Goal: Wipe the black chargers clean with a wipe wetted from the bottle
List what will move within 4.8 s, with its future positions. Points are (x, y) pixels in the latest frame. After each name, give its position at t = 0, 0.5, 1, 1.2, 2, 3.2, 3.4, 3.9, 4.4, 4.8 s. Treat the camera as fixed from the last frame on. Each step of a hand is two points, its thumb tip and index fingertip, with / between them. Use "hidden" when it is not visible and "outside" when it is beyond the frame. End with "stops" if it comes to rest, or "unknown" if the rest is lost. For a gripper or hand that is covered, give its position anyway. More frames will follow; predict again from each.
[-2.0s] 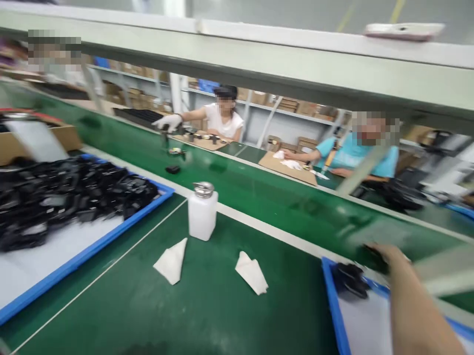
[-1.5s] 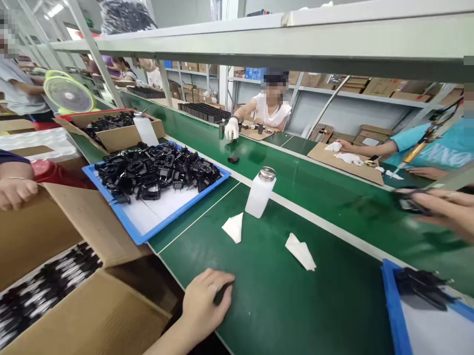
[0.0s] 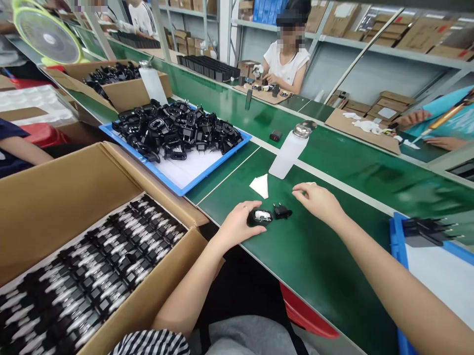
white plastic bottle with metal cap: (290, 151) (290, 151) (290, 151) (290, 151) (290, 153) (292, 162) (293, 162) (295, 161) (300, 162) (305, 163)
white folded wipe: (260, 185) (260, 185) (260, 185) (260, 185) (260, 186) (267, 158) (268, 162) (268, 163) (270, 158) (269, 171)
black charger body: (276, 136) (276, 136) (307, 154) (334, 170) (247, 197) stops
left hand: (263, 228)/(263, 204) (259, 225)/(257, 202) (263, 226)/(260, 208) (265, 224)/(260, 207) (256, 176)/(271, 172) (268, 153)/(270, 150) (268, 156)/(270, 153) (268, 158)/(271, 154) (262, 152)/(268, 149) (268, 160)/(276, 160)

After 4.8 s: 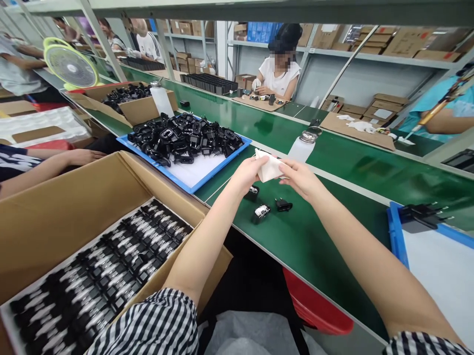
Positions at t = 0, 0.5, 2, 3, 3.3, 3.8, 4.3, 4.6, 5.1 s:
white folded wipe: (269, 167) (253, 174) (269, 224) (284, 184) (279, 182) stops
black two-pin plug cap: (283, 205) (283, 205) (283, 205) (283, 205) (283, 205) (297, 218) (301, 212) (266, 205) (267, 207)
left hand: (267, 157)/(275, 156) (253, 200)/(248, 182) (262, 220)/(257, 211) (263, 219)/(257, 206) (263, 219)/(257, 207) (260, 220)/(256, 207) (263, 219)/(259, 205) (263, 218)/(258, 202) (264, 216)/(259, 208)
right hand: (276, 166)/(274, 164) (256, 177)/(250, 175) (278, 223)/(269, 219) (290, 184)/(291, 185) (280, 201)/(281, 201) (293, 210)/(287, 213) (307, 211)/(297, 212) (273, 203)/(272, 202) (268, 215)/(262, 206)

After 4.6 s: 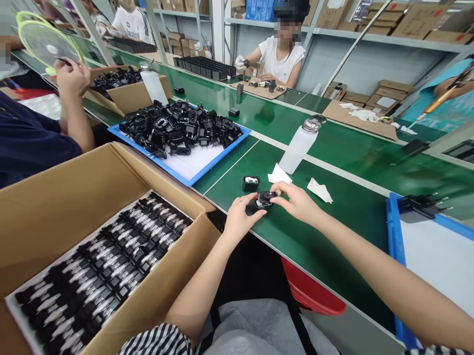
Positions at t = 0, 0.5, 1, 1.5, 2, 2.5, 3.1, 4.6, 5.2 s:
black charger body: (257, 205) (264, 204) (269, 202) (255, 199) stops
black two-pin plug cap: (266, 197) (267, 200) (270, 197) (257, 193) stops
black two-pin plug cap: hidden hidden hidden hidden (197, 139) (256, 171) (252, 176) stops
left hand: (263, 211)/(258, 194) (264, 208)/(259, 200) (264, 211)/(260, 205) (196, 158)/(195, 156) (189, 142)/(192, 142) (240, 180)/(246, 168) (249, 183)/(250, 175) (249, 186)/(248, 179) (251, 185)/(246, 179)
right hand: (273, 195)/(272, 194) (267, 207)/(261, 198) (269, 208)/(265, 206) (261, 202)/(257, 190) (279, 169)/(275, 172) (255, 178)/(253, 171) (256, 183)/(252, 176) stops

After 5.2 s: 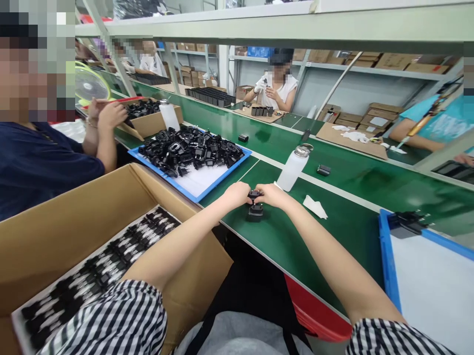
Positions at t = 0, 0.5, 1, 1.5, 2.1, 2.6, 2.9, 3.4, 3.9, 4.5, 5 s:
black charger body: (255, 215) (255, 215) (255, 215) (255, 215) (254, 210) (318, 221) (388, 241) (418, 244) (413, 244) stops
black two-pin plug cap: (256, 210) (256, 210) (256, 210) (256, 210) (256, 205) (320, 218) (392, 238) (424, 240) (418, 240) stops
black charger body: (254, 197) (254, 196) (252, 197) (253, 197) (253, 199) (316, 208) (386, 226) (413, 232) (408, 235) stops
black two-pin plug cap: (254, 193) (254, 193) (253, 194) (254, 193) (254, 196) (319, 203) (391, 221) (420, 228) (413, 231) stops
black charger body: (324, 171) (324, 171) (343, 172) (350, 178) (286, 214) (286, 214) (286, 213) (286, 213) (286, 213) (277, 208) (274, 208)
black charger body: (243, 138) (243, 138) (243, 138) (243, 138) (243, 138) (243, 138) (243, 138) (243, 138) (243, 138) (318, 164) (295, 211)
left hand: (251, 202)/(247, 196) (251, 203)/(244, 200) (254, 200)/(256, 193) (240, 215)/(248, 189) (257, 219)/(251, 190) (311, 229)/(314, 201) (396, 259)/(383, 211) (362, 272)/(357, 254) (286, 216)/(283, 210) (276, 214)/(274, 206) (281, 229)/(270, 199)
right hand: (254, 201)/(254, 194) (253, 201)/(252, 196) (343, 180)/(347, 172) (338, 179)/(342, 174) (280, 224)/(283, 201) (312, 226)/(317, 192) (379, 256)/(375, 216) (407, 246)/(414, 229) (445, 222)/(455, 221) (314, 173)/(322, 166) (288, 224)/(297, 213)

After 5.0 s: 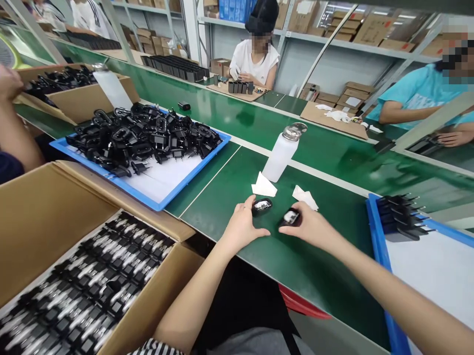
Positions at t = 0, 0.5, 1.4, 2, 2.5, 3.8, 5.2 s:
white folded wipe: (264, 186) (264, 186) (263, 208) (279, 221) (280, 208) stops
black charger body: (290, 218) (271, 221) (267, 223) stops
left hand: (270, 232)/(256, 196) (274, 230)/(263, 214) (272, 230)/(267, 216) (269, 231)/(267, 215) (198, 175)/(193, 167) (255, 210)/(257, 186) (259, 212)/(256, 202)
right hand: (278, 226)/(288, 209) (284, 185)/(278, 182) (259, 196)/(262, 198) (275, 207)/(277, 211) (282, 176)/(280, 177) (268, 201)/(265, 198) (269, 208)/(268, 205)

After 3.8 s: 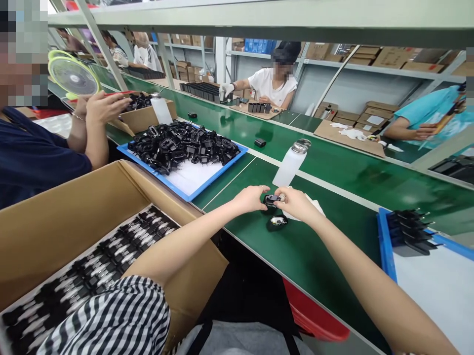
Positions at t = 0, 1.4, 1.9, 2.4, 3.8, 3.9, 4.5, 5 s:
black charger body: (270, 205) (274, 203) (256, 195) stops
black two-pin plug cap: (272, 199) (274, 199) (258, 190) stops
black two-pin plug cap: hidden hidden hidden (197, 155) (291, 214) (290, 214) (286, 219) (272, 218)
left hand: (266, 209)/(269, 189) (270, 211)/(268, 203) (202, 163)/(202, 160) (197, 160)/(198, 156) (282, 198)/(281, 197) (276, 218)/(273, 207) (279, 226)/(273, 221) (262, 222)/(257, 214)

